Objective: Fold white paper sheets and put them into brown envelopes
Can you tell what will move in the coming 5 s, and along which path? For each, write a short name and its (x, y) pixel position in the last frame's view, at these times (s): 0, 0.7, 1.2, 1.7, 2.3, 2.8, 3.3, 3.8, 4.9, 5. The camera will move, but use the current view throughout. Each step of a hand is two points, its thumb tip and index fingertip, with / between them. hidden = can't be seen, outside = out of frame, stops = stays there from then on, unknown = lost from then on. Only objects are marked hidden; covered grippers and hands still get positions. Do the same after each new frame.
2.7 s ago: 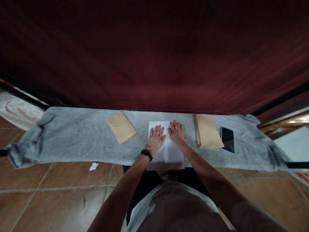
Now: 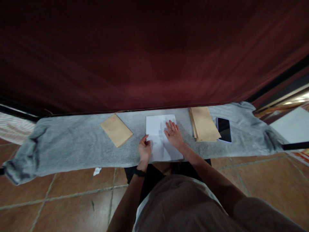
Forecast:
left hand: (149, 142)/(148, 136) (153, 142)/(153, 135) (168, 149)/(164, 139) (159, 152)/(154, 142) (168, 160)/(168, 149) (165, 157)/(165, 146) (165, 153)/(163, 142) (163, 154)/(161, 143) (174, 143)/(170, 132) (172, 142)/(168, 132)
right hand: (165, 132)/(166, 124) (169, 143)/(170, 134) (170, 143)/(170, 135) (176, 145)/(176, 136) (169, 150)/(167, 142) (167, 150)/(165, 142) (170, 151)/(169, 141) (179, 149)/(178, 139) (174, 145)/(172, 136) (173, 144)/(172, 135)

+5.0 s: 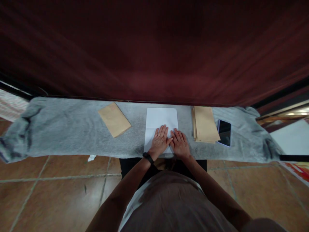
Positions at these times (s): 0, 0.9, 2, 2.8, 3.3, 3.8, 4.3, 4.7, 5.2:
white paper sheet: (162, 130) (162, 130) (163, 139) (163, 127) stops
left hand: (171, 139)/(168, 128) (148, 155)/(152, 146) (143, 157)/(155, 150) (150, 128)/(147, 134) (149, 126)/(147, 128) stops
right hand: (171, 141)/(172, 132) (175, 154)/(173, 143) (181, 157)/(176, 154) (179, 126)/(179, 131) (177, 125)/(177, 126) (176, 125)/(177, 126) (178, 124)/(178, 126) stops

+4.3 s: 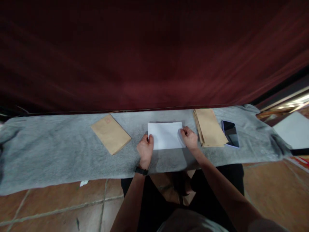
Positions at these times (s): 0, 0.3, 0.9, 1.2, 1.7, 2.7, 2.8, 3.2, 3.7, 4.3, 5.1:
white paper sheet: (166, 135) (167, 135) (167, 134) (167, 135) (167, 152) (164, 137) (164, 137) (164, 137) (162, 136) (164, 137) (164, 136)
left hand: (151, 137)/(149, 139) (151, 136)/(149, 138) (150, 136)/(150, 137) (151, 135)/(151, 139) (149, 164)/(154, 165) (149, 142)/(147, 145) (149, 141)/(146, 142) (148, 138)/(146, 141) (148, 136)/(146, 138) (148, 136)/(146, 139) (162, 139)/(161, 130)
right hand: (182, 130)/(182, 132) (182, 129)/(182, 131) (183, 129)/(182, 131) (183, 132)/(182, 132) (188, 167)/(185, 162) (178, 137)/(180, 138) (177, 135)/(181, 135) (177, 134)/(180, 132) (174, 133)/(172, 127) (164, 135)/(171, 126) (167, 134)/(170, 126)

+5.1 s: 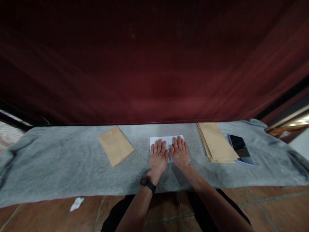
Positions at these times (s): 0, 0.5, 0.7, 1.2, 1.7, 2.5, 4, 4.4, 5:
white paper sheet: (168, 149) (169, 148) (169, 148) (169, 149) (170, 149) (170, 150) (166, 155) (168, 153) (164, 149)
left hand: (167, 151)/(165, 143) (166, 153)/(166, 144) (164, 153)/(164, 144) (165, 151)/(161, 142) (165, 150)/(162, 140) (162, 155)/(161, 146) (157, 161)/(154, 146) (157, 158)/(157, 148) (166, 163)/(172, 159)
right hand: (172, 147)/(175, 139) (164, 146)/(162, 139) (163, 147)/(160, 141) (173, 144)/(175, 136) (175, 143)/(177, 135) (177, 139)/(177, 136) (167, 155)/(162, 149) (176, 144)/(176, 138) (192, 138)/(190, 132)

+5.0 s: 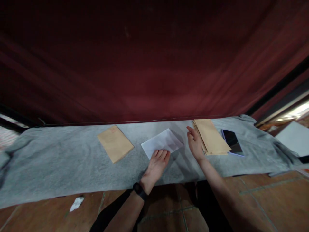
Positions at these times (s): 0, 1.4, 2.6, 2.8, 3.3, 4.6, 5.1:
left hand: (164, 157)/(170, 153) (154, 158)/(163, 154) (162, 142)/(159, 137) (157, 142)/(152, 135) (160, 142)/(150, 135) (159, 143)/(155, 136) (163, 145)/(157, 136)
right hand: (188, 133)/(186, 128) (163, 146)/(160, 140) (164, 146)/(161, 139) (165, 143)/(165, 136) (173, 140)/(175, 133) (170, 143)/(170, 136) (172, 145)/(171, 137)

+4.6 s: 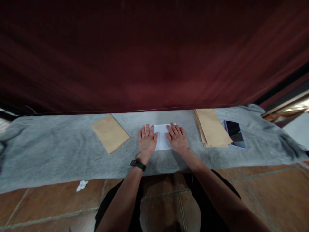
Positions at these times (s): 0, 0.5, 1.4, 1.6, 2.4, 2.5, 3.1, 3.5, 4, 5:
left hand: (156, 134)/(152, 127) (160, 136)/(154, 127) (157, 135)/(158, 127) (157, 135)/(159, 127) (157, 135)/(154, 127) (154, 136)/(150, 128) (163, 148)/(161, 137) (159, 140)/(158, 133) (155, 134)/(150, 127) (156, 141)/(154, 131)
right hand: (167, 135)/(168, 126) (170, 136)/(169, 128) (160, 145)/(158, 137) (159, 155)/(158, 145) (168, 154)/(167, 142) (170, 153)/(170, 140) (175, 147)/(175, 136) (163, 141)/(160, 135) (167, 133)/(166, 126) (166, 139)/(166, 130)

